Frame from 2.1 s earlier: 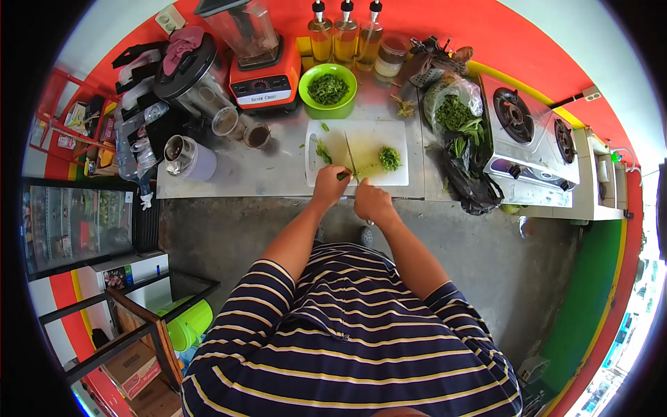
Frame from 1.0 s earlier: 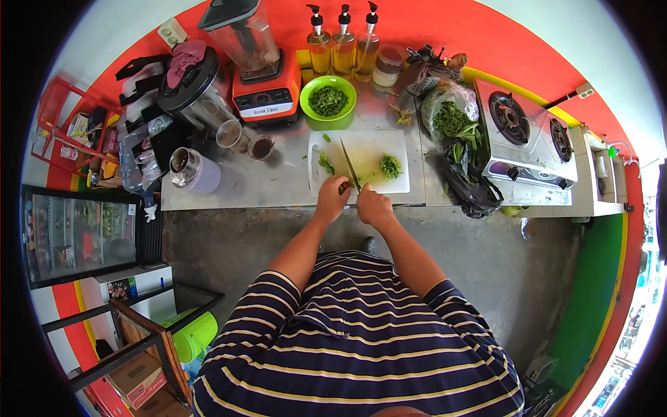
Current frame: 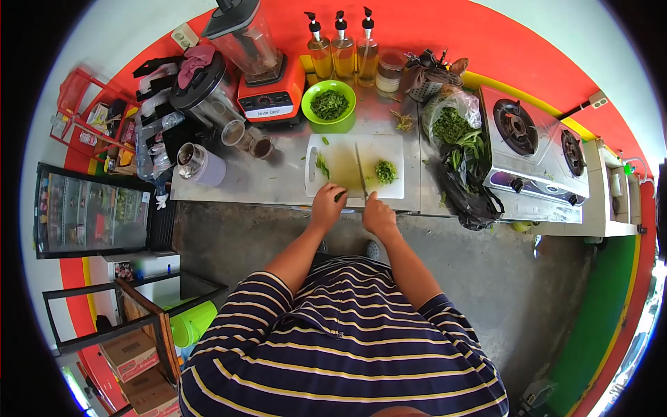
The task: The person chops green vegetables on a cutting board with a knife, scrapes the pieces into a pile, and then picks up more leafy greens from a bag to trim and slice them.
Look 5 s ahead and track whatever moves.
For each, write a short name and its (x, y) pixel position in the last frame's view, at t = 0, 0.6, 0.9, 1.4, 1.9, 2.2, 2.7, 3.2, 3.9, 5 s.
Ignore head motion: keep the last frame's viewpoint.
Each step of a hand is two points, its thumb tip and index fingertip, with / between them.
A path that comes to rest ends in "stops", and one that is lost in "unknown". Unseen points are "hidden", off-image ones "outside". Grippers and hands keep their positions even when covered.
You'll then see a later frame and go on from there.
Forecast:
kitchen knife: (362, 175) (365, 174) (355, 172) (354, 176) (351, 175) (351, 176) (348, 177) (347, 176) (344, 178) (342, 180)
bunch of green vegetable stalks: (341, 194) (356, 183) (356, 183) (351, 183) (352, 184) (351, 186) (351, 188) (348, 183) (348, 190) (344, 188)
left hand: (345, 192)/(345, 188) (357, 184)/(357, 182) (355, 183)/(355, 183) (350, 185)/(350, 182) (350, 185)/(352, 183) (346, 187)/(351, 185) (347, 189)/(349, 189) (344, 186)/(344, 186) stops
right hand: (369, 208)/(375, 198) (369, 203)/(377, 197) (365, 204)/(370, 198) (365, 207)/(369, 200) (364, 209)/(368, 200) (363, 209)/(367, 201) (362, 205)/(366, 196) (362, 206)/(367, 197) (357, 207)/(363, 196) (355, 212)/(362, 202)

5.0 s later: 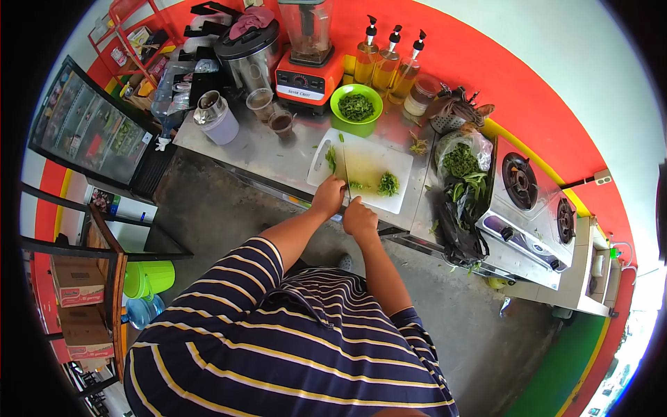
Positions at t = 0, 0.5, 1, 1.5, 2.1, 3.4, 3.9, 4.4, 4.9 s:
kitchen knife: (347, 177) (349, 181) (347, 183) (353, 179) (349, 179) (344, 181) (367, 175) (377, 177) (384, 177)
left hand: (344, 186)/(345, 185) (339, 184)/(343, 183) (340, 185)/(343, 185) (339, 188)/(342, 184) (337, 186)/(340, 181) (339, 190)/(342, 186) (323, 174)/(327, 172) (323, 163)/(325, 159) (332, 154)/(327, 155)
right hand: (349, 211)/(358, 204) (354, 212)/(363, 206) (353, 217)/(361, 207) (353, 209)/(363, 204) (351, 214)/(360, 208) (345, 216)/(354, 211) (363, 207)/(373, 203) (379, 208)/(384, 204) (385, 207)/(392, 204)

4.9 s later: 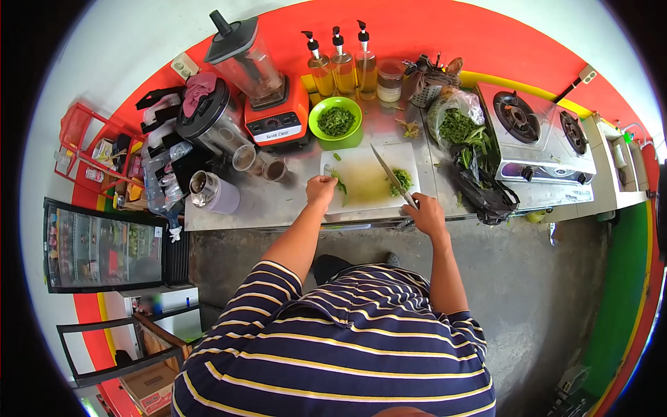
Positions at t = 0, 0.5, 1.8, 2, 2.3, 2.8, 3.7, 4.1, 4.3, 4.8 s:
kitchen knife: (393, 177) (401, 172) (383, 188) (386, 188) (380, 190) (376, 188) (374, 183) stops
bunch of green leafy stems: (339, 182) (338, 183) (368, 195) (372, 193) (375, 192) (374, 192) (368, 190) (367, 191) (367, 191) (363, 195)
left hand: (335, 176)/(331, 179) (337, 176)/(333, 181) (369, 195)/(367, 192) (371, 195)/(370, 191) (372, 193)/(372, 190) (371, 196)/(372, 192) (366, 195)/(367, 190) (367, 194)/(366, 189) (367, 192)/(366, 187) (362, 197)/(362, 191)
right hand: (407, 205)/(412, 198) (409, 202)/(416, 196) (392, 208)/(399, 204) (392, 210)/(400, 206) (387, 215)/(395, 211) (391, 219)/(393, 216) (383, 216)/(387, 210) (382, 214)/(387, 206) (382, 219)/(387, 212) (380, 219)/(385, 212)

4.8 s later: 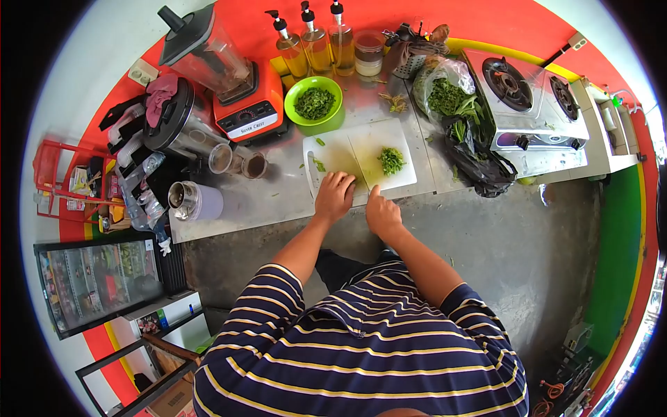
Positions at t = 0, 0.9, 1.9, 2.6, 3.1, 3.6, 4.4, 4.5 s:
kitchen knife: (361, 170) (358, 165) (351, 168) (348, 171) (345, 168) (347, 173) (342, 173) (341, 175)
right hand: (374, 204)/(379, 195) (369, 195)/(374, 188) (366, 202)/(371, 193) (366, 205)/(369, 194) (365, 204)/(368, 191) (363, 203)/(366, 192) (362, 211)/(364, 198) (360, 209)/(363, 196)

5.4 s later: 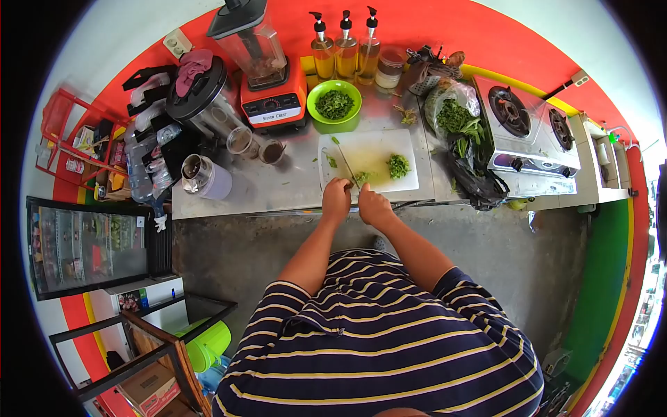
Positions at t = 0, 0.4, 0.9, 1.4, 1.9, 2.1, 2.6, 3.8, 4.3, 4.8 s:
kitchen knife: (349, 170) (350, 171) (354, 172) (372, 164) (362, 162) (364, 168) (361, 172) stops
left hand: (348, 186)/(350, 182) (348, 187)/(347, 184) (349, 186)/(348, 185) (360, 177)/(358, 170) (355, 181)/(334, 155) (359, 182)/(324, 149) (358, 183)/(317, 157) (358, 183)/(317, 158) unknown
right hand: (366, 201)/(369, 191) (366, 202)/(369, 191) (371, 204)/(374, 195) (382, 192)/(388, 184) (378, 191)/(380, 178) (381, 203)/(382, 190) (378, 209)/(381, 196) (375, 214)/(377, 194) stops

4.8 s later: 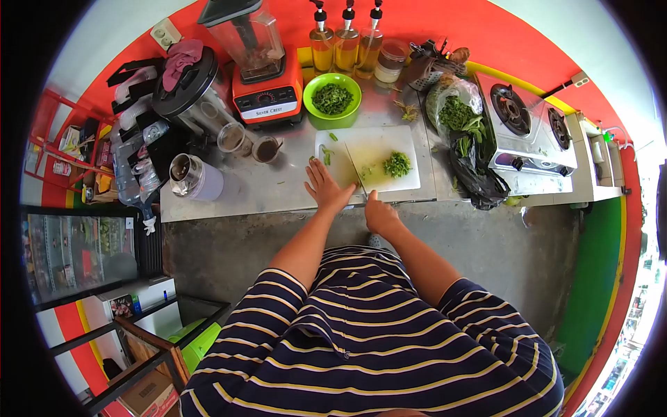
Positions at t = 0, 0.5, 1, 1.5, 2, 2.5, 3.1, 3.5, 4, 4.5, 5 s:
kitchen knife: (357, 174) (360, 163) (385, 166) (385, 170) (385, 166) (372, 169) (366, 167) (365, 168) (365, 174) (362, 167) (361, 165)
small green stem scraps: (326, 156) (326, 156) (326, 151) (334, 140) (370, 176) (369, 176) (369, 177) (364, 175) (364, 177) (365, 178) (360, 176)
left hand: (355, 183)/(314, 157) (329, 171)/(314, 151) (329, 150)/(329, 147) (335, 138)/(338, 133) (369, 175)/(369, 174) (369, 177)/(369, 176) (365, 179)/(365, 178) (362, 174)/(362, 173) (362, 176)/(363, 174) (361, 177)/(361, 176) (357, 175)/(357, 173)
right hand: (375, 220)/(377, 199) (369, 198)/(375, 188) (389, 199)/(396, 189) (392, 201)/(399, 190) (392, 193)/(398, 189) (381, 202)/(388, 197) (378, 202)/(384, 192) (375, 204)/(381, 194) (373, 210)/(380, 199) (373, 204)/(378, 193) (371, 203)/(378, 191)

